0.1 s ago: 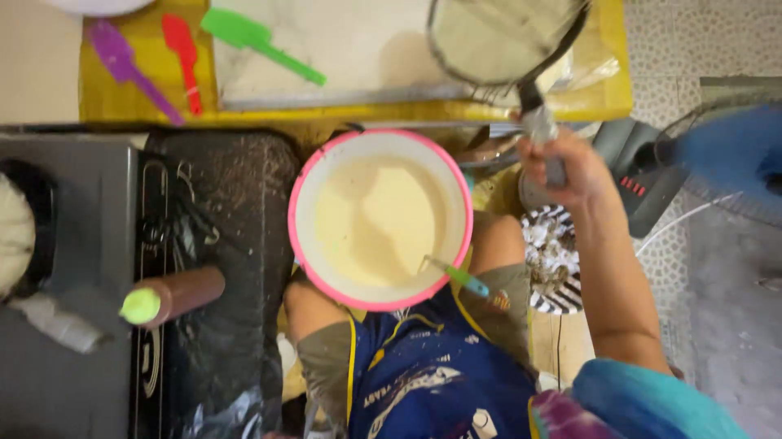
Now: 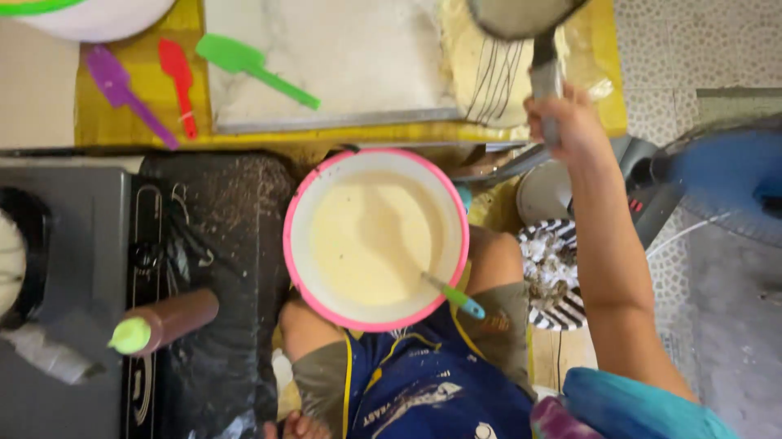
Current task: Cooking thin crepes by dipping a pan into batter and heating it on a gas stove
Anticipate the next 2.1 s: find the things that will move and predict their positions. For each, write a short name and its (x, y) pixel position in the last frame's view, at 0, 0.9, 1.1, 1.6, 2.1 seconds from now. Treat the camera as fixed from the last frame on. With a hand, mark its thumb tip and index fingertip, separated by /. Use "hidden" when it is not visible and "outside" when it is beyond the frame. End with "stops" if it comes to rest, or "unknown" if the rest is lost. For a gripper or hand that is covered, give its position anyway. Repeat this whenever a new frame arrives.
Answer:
black frying pan with wrapped handle: (528, 15) (391, 4) (360, 2) outside (242, 342)
chocolate sauce squeeze bottle with green cap: (167, 322) (167, 322) (167, 322) (167, 322) (259, 292)
thin crepe with chocolate drizzle: (523, 12) outside outside hidden hidden
right hand: (534, 107)/(532, 80) outside (445, 66)/(430, 102) (227, 322)/(234, 303) (248, 297)/(253, 234)

